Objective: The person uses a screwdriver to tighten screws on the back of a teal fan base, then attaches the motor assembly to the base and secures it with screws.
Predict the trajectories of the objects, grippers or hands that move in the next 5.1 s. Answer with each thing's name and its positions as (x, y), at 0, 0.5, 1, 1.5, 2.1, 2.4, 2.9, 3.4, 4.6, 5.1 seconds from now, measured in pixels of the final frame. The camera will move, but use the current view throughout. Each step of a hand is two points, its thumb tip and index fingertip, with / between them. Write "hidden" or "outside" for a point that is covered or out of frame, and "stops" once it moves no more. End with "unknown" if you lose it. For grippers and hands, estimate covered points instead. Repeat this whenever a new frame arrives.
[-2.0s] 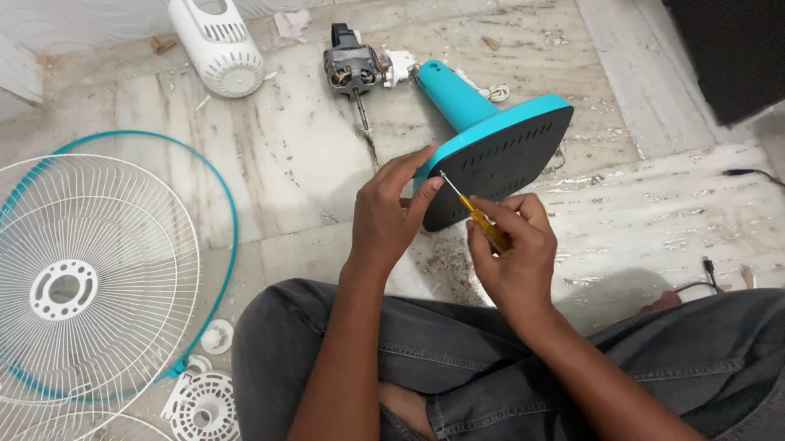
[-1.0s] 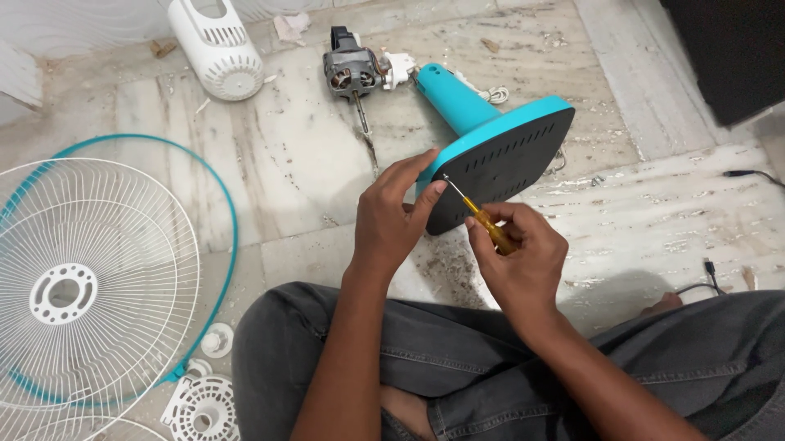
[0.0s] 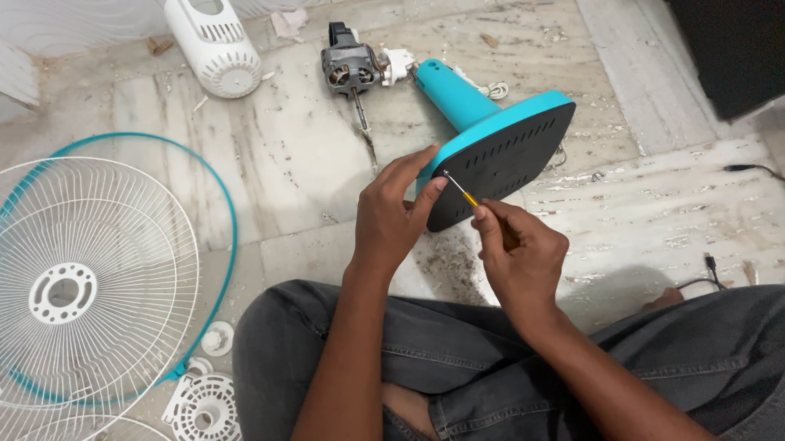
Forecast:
right hand: (480, 210)/(482, 205) (476, 216)/(485, 207) (475, 213)/(475, 201) (473, 229)/(475, 205) (473, 220)/(485, 206) (473, 213)/(475, 209) (471, 221)/(481, 207) (479, 209)/(476, 220) (475, 217)/(476, 197) (480, 212)/(467, 215)

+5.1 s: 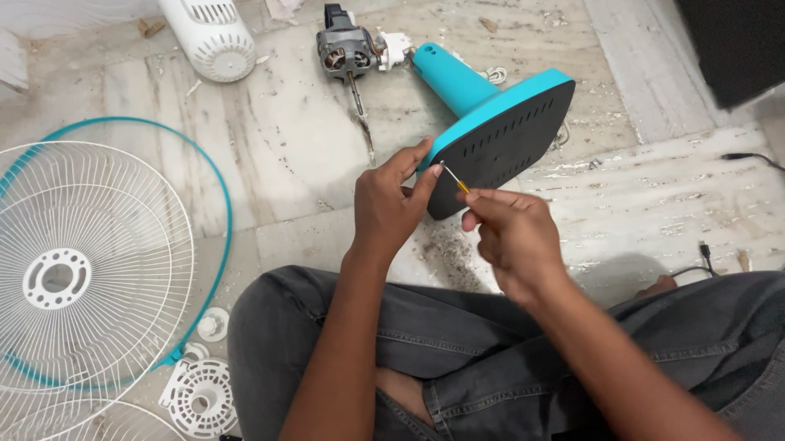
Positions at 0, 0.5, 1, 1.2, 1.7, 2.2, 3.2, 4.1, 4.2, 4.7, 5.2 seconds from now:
teal fan base with stand and motor: (488, 126) (489, 128) (488, 127) (487, 128) (489, 125) (490, 125) (490, 123) (497, 124) (497, 126) (486, 108) (475, 93)
yellow-handled screwdriver: (465, 190) (474, 202) (464, 191) (469, 200) (465, 190) (466, 196) (629, 128) (611, 150) (604, 158) (609, 169) (622, 129)
small silver screw: (443, 163) (445, 162) (440, 162) (441, 162) (444, 160) (440, 159) (464, 149) stops
left hand: (437, 166)/(430, 140) (441, 169)/(431, 139) (439, 168)/(430, 138) (439, 168)/(429, 139) (445, 169)/(431, 140) (439, 167)/(429, 140) (439, 227)/(416, 182) (449, 213)/(432, 176) (450, 210)/(436, 176) (432, 178)/(419, 152) (428, 164)/(419, 145)
right hand: (476, 199)/(463, 203) (466, 204)/(470, 184) (470, 197)/(458, 201) (478, 190)/(459, 200) (469, 194)/(467, 196) (474, 188)/(453, 201) (614, 137)/(622, 139) (606, 164)/(615, 156) (602, 169)/(609, 162) (598, 184)/(624, 179) (604, 154)/(619, 149)

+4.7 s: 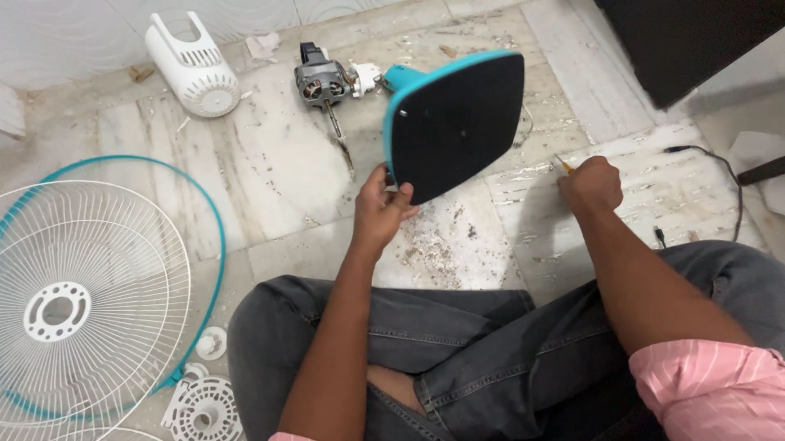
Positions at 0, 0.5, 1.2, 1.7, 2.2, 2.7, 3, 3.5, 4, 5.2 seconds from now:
teal fan base with stand and motor: (451, 120) (441, 108) (433, 98) (446, 109) (453, 113) (463, 124) (463, 126) stops
yellow-handled screwdriver: (568, 169) (568, 130) (470, 179) (454, 185) (451, 188) (446, 196) (441, 203) (464, 222) (454, 233) (450, 234)
small silver screw: hidden hidden (436, 191) (427, 191) (430, 196) (430, 205) (429, 206) stops
left hand: (411, 183)/(398, 162) (407, 170)/(398, 155) (402, 165)/(400, 155) (414, 170)/(409, 161) (420, 177)/(411, 163) (427, 188)/(416, 169) (425, 190)/(415, 170) (422, 196)/(412, 176) stops
right hand: (560, 183)/(582, 177) (556, 153)/(569, 147) (441, 194)/(441, 188) (431, 196)/(432, 192) (432, 198)/(440, 193) (430, 204)/(439, 201) (430, 210)/(436, 204) (462, 235)/(466, 226) (458, 246)/(466, 238) (448, 247)/(459, 236)

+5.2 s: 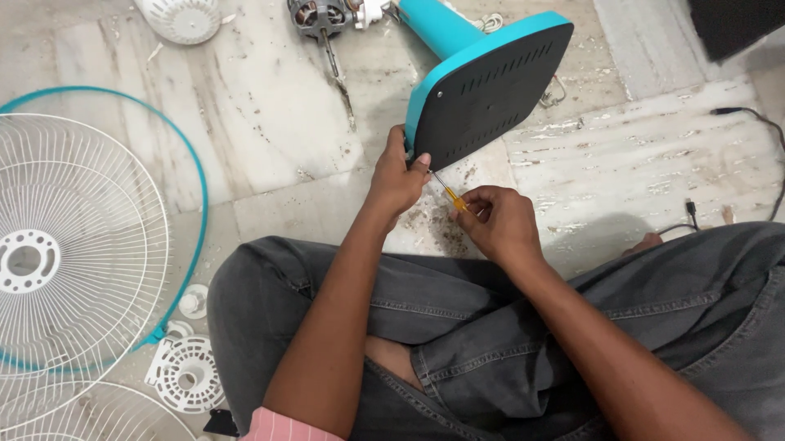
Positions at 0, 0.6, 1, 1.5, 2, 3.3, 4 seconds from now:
right hand: (453, 215)/(466, 202) (455, 215)/(465, 203) (454, 214)/(465, 201) (471, 189)/(467, 179) (463, 194)/(474, 185) (459, 204)/(469, 195) (447, 213)/(460, 195)

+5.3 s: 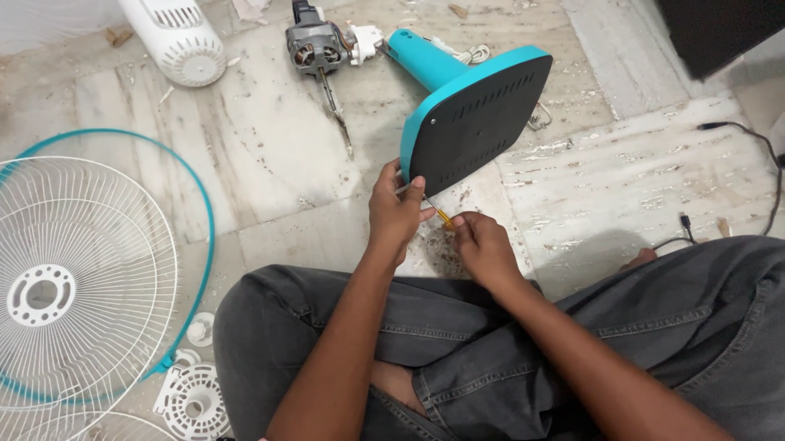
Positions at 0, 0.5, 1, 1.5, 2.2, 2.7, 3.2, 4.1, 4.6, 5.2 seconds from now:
teal fan base with stand and motor: (470, 108) (468, 105) (470, 106) (472, 105) (473, 106) (471, 110) (471, 110) (467, 114) (461, 132) (451, 131)
yellow-handled screwdriver: (446, 220) (445, 218) (453, 219) (451, 216) (450, 215) (453, 221) (453, 224) (470, 220) (567, 166) (603, 112)
small silver screw: (426, 197) (424, 196) (428, 198) (432, 198) (433, 199) (429, 201) (431, 202) (361, 227) stops
left hand: (421, 178)/(411, 160) (421, 176)/(410, 159) (425, 178)/(410, 157) (429, 179)/(417, 160) (430, 180)/(418, 161) (430, 181)/(415, 163) (430, 186)/(416, 168) (414, 190)/(400, 174) (398, 193)/(342, 169) (528, 113)/(522, 87)
right hand: (454, 218)/(451, 224) (452, 225)/(454, 223) (452, 226)/(459, 215) (458, 214)/(448, 229) (455, 218)/(455, 225) (445, 220)/(451, 220) (456, 217)/(452, 229) (461, 228)/(466, 218) (545, 187)/(552, 175) (597, 128)/(603, 123)

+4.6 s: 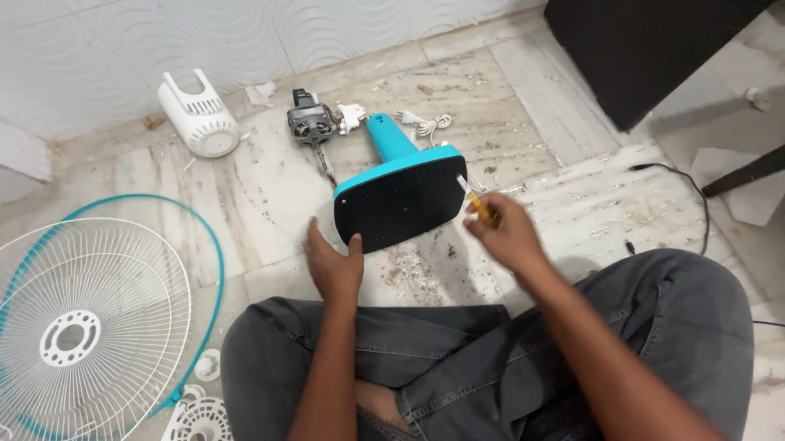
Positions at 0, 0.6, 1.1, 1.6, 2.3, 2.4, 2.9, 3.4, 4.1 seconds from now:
teal fan base with stand and motor: (399, 184) (391, 184) (388, 181) (368, 202) (354, 202) stops
yellow-handled screwdriver: (478, 205) (519, 168) (513, 173) (503, 155) (440, 194) (437, 194) (440, 195) (441, 194) (437, 189)
left hand: (356, 233)/(312, 215) (438, 167)/(433, 151) (440, 165)/(425, 151) (412, 191)/(404, 173) (401, 188)/(393, 172) stops
right hand: (465, 221)/(469, 212) (517, 179)/(522, 176) (517, 184)/(522, 179) (492, 161)/(496, 160) (415, 201)/(418, 197) (413, 198)/(416, 195) stops

